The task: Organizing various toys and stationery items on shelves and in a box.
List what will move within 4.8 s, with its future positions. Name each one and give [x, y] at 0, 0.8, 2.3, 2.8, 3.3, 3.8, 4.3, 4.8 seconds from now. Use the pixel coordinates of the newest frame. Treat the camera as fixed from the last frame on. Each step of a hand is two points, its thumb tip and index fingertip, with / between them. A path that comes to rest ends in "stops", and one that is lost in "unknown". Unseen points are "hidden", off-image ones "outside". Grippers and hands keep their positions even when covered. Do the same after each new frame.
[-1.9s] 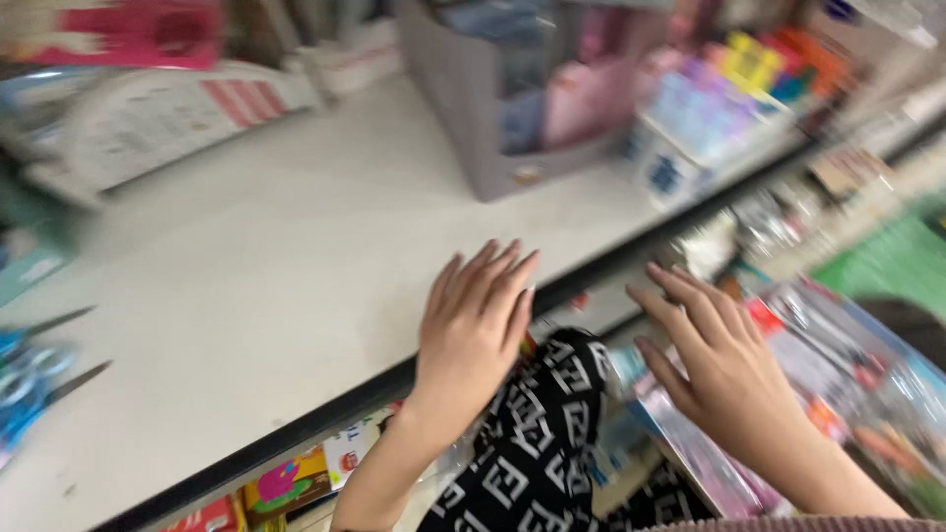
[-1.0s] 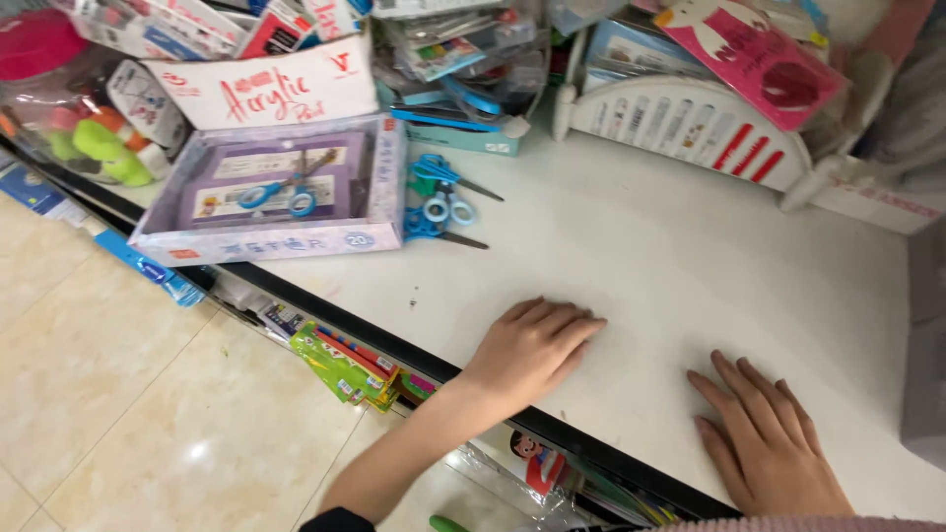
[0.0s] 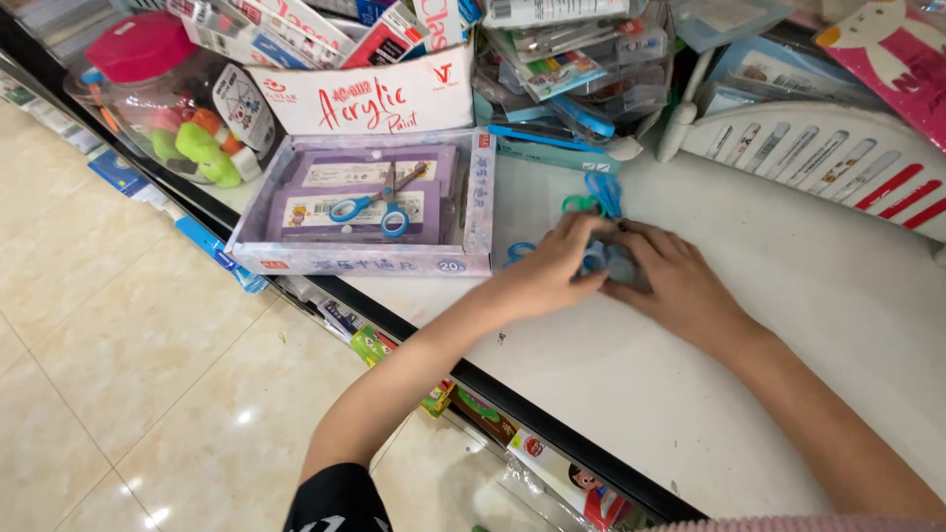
blue-handled scissors: [613, 259] [706, 253] outside hidden outside outside outside hidden
small blue scissors: [606, 204] [698, 208] [698, 208] hidden hidden hidden hidden hidden
small blue scissors: [535, 257] [648, 252] [778, 274] hidden hidden hidden hidden hidden
green-handled scissors: [581, 207] [645, 201] [645, 201] hidden hidden hidden hidden hidden
left hand: [606, 276]/[605, 225] [637, 275]/[661, 221] outside/[940, 454] outside outside outside outside outside
right hand: [607, 294]/[614, 235] [709, 275]/[711, 242] outside unknown

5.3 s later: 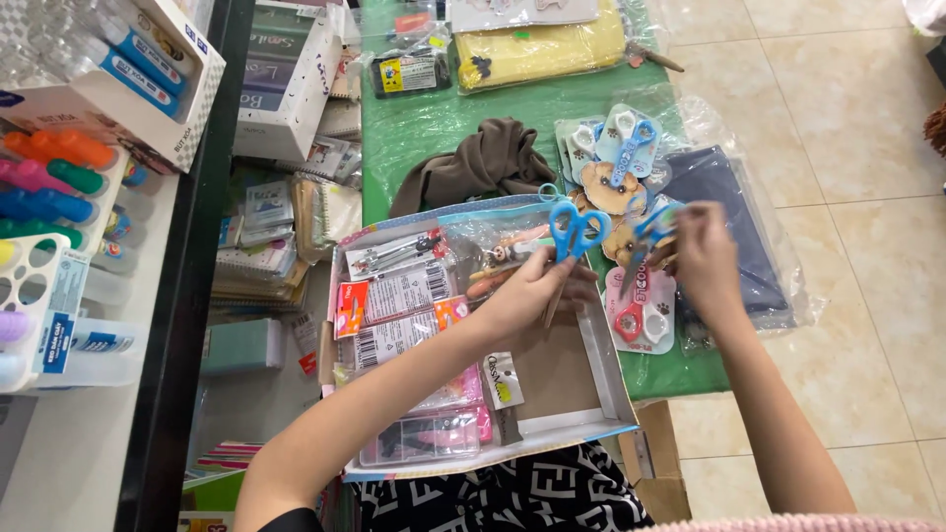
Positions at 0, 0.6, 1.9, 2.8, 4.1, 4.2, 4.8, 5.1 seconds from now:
blue-handled scissors: [571, 241] [559, 248] [444, 246] [409, 248] stops
blue scissors with white-lined handles: [650, 233] [576, 252] [459, 254] [421, 255] stops
pink scissors on poodle card: [639, 288] [639, 288] [639, 288] [639, 288] [648, 262] [667, 250] [558, 315] [549, 350]
left hand: [569, 259]/[577, 258] [577, 274]/[574, 281] [425, 279]/[418, 247] [381, 260]/[388, 246] [619, 282]/[618, 248] [629, 266]/[625, 224] [534, 345]/[509, 299] [526, 374]/[502, 332]
right hand: [679, 212]/[678, 215] [622, 230]/[625, 232] [462, 221]/[468, 208] [420, 280]/[408, 217] [631, 304]/[689, 257] [648, 291]/[692, 256] [586, 341]/[596, 290] [551, 364]/[558, 303]

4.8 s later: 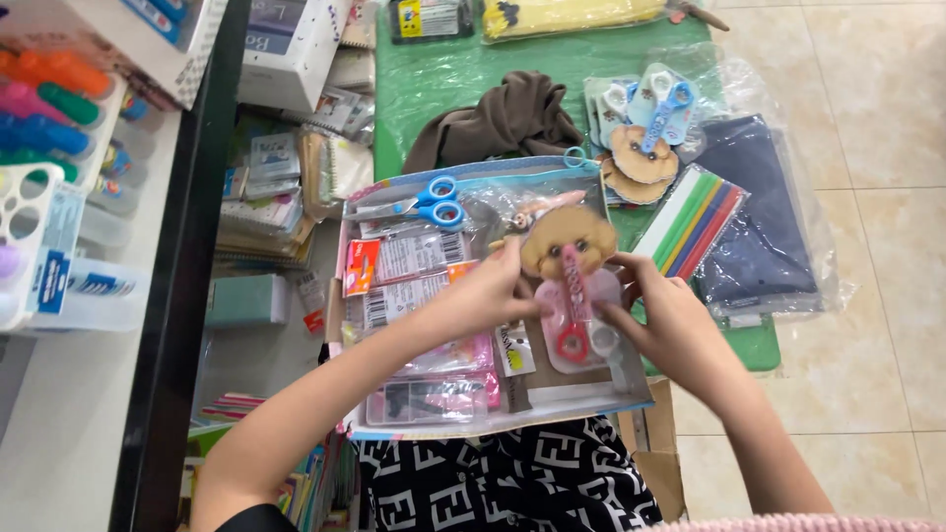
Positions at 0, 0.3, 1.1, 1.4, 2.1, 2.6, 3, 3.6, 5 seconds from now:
pink scissors on poodle card: [572, 284] [558, 319] [556, 322] [554, 324] [563, 333] [573, 341] stops
blue scissors on poodle card: [653, 127] [653, 127] [653, 127] [653, 127] [653, 127] [653, 127] [666, 121] [572, 287] [569, 316]
left hand: [546, 312]/[523, 264] [535, 342]/[512, 298] [527, 295]/[521, 287] [523, 283]/[512, 269] [547, 310]/[540, 279] [605, 235]/[609, 212] [603, 171]/[620, 176] [533, 240]/[518, 213] [498, 319]/[512, 287]
right hand: [601, 310]/[616, 259] [563, 331]/[575, 270] [556, 335]/[566, 284] [546, 345]/[564, 286] [566, 307]/[593, 292] [645, 203]/[658, 178] [634, 178]/[652, 134] [631, 354]/[586, 340] [609, 375]/[577, 351]

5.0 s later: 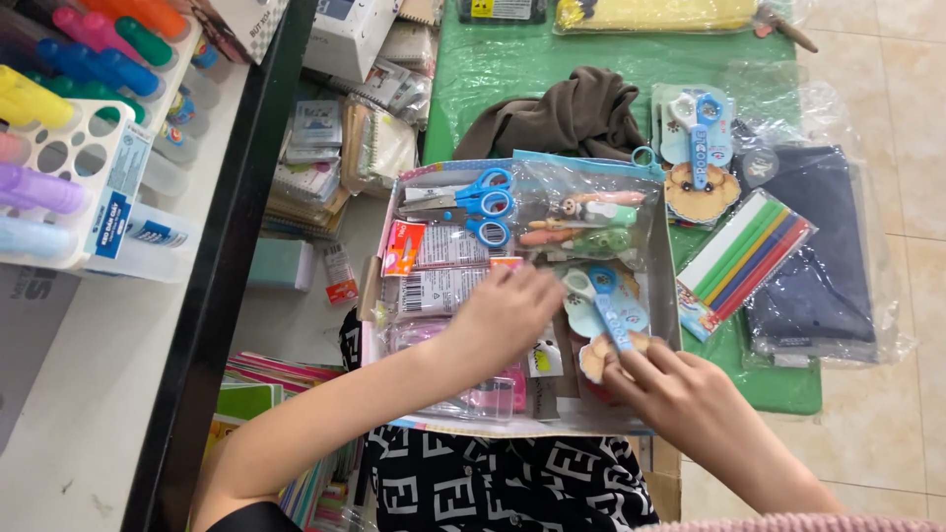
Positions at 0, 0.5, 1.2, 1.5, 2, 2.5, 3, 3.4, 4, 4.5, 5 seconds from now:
blue scissors on poodle card: [609, 325] [592, 336] [576, 327] [576, 323] [619, 335] [597, 329] [595, 340] [593, 339] [608, 334] stops
left hand: [534, 318]/[554, 288] [530, 354]/[538, 351] [555, 407]/[571, 333] [552, 407]/[565, 358] [576, 344]/[598, 337] [564, 302]/[590, 265] [556, 293]/[553, 272] [545, 318]/[552, 292] [584, 387]/[580, 323] [598, 398]/[574, 337] [591, 326]/[571, 302]
right hand: [642, 391]/[612, 362] [610, 351]/[615, 306] [604, 410]/[592, 313] [613, 398]/[590, 339] [638, 399]/[632, 359] [579, 358]/[612, 264] [582, 323]/[618, 304] [622, 329]/[612, 291] [590, 372]/[608, 320] [597, 366]/[611, 315] [603, 349]/[606, 306]

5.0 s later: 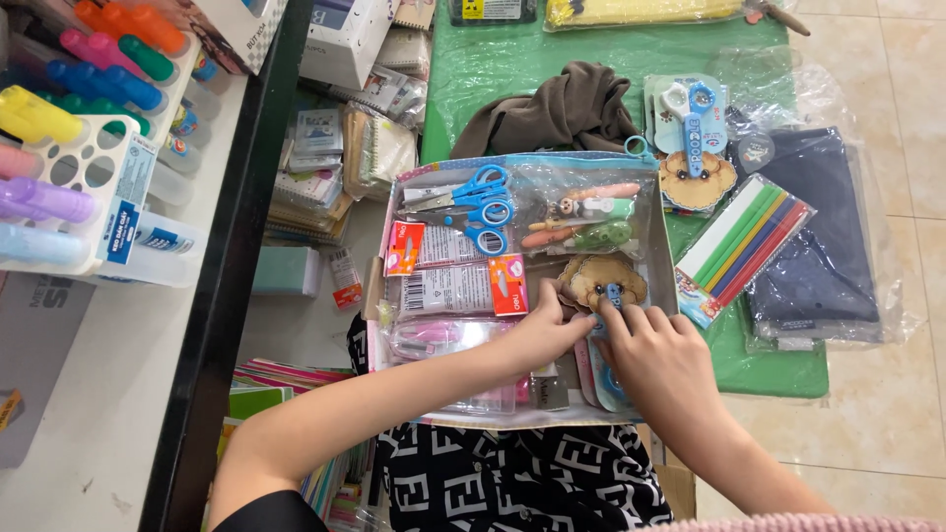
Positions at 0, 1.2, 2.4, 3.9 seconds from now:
blue scissors on poodle card: [610, 325] [606, 317] [632, 338] hidden
blue scissors on poodle card: [692, 145] [692, 145] [723, 145] [615, 332]
left hand: [593, 319]/[573, 296] [602, 309]/[574, 278] [690, 220]/[732, 169] [600, 334]/[576, 364]
right hand: [605, 341]/[607, 299] [580, 363]/[601, 320] [728, 218]/[732, 192] [627, 322]/[648, 291]

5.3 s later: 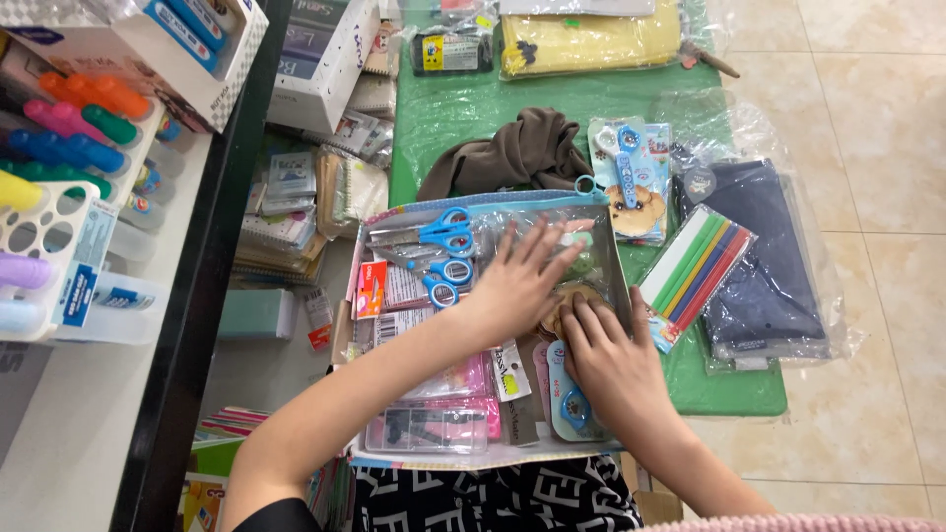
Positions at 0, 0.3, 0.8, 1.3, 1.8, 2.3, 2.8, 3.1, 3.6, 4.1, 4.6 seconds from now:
blue scissors on poodle card: [628, 177] [628, 177] [640, 167] [667, 174] [577, 296] [570, 364] [577, 355] [581, 356] [580, 372] stops
pack of colored sticks: [689, 275] [689, 275] [689, 275] [689, 275] [689, 275] [689, 275] [689, 275] [689, 275] [689, 265] [701, 248] [657, 173]
left hand: [562, 297]/[581, 237] [592, 270]/[612, 233] [623, 190]/[625, 165] [628, 134]/[598, 107] [545, 262]/[560, 247] [540, 389]/[536, 359] [559, 395]/[560, 343] [561, 380]/[576, 336] [640, 306]/[649, 284] [650, 261]/[655, 232] [638, 195]/[620, 155]
right hand: [573, 350]/[572, 308] [623, 297]/[619, 266] [620, 216]/[636, 189] [666, 201]/[705, 178] [597, 357]/[611, 280] [610, 384]/[572, 350] [639, 397]/[597, 352] [619, 401]/[604, 350] [649, 312]/[707, 265] [663, 280]/[752, 225] [632, 212]/[674, 193]

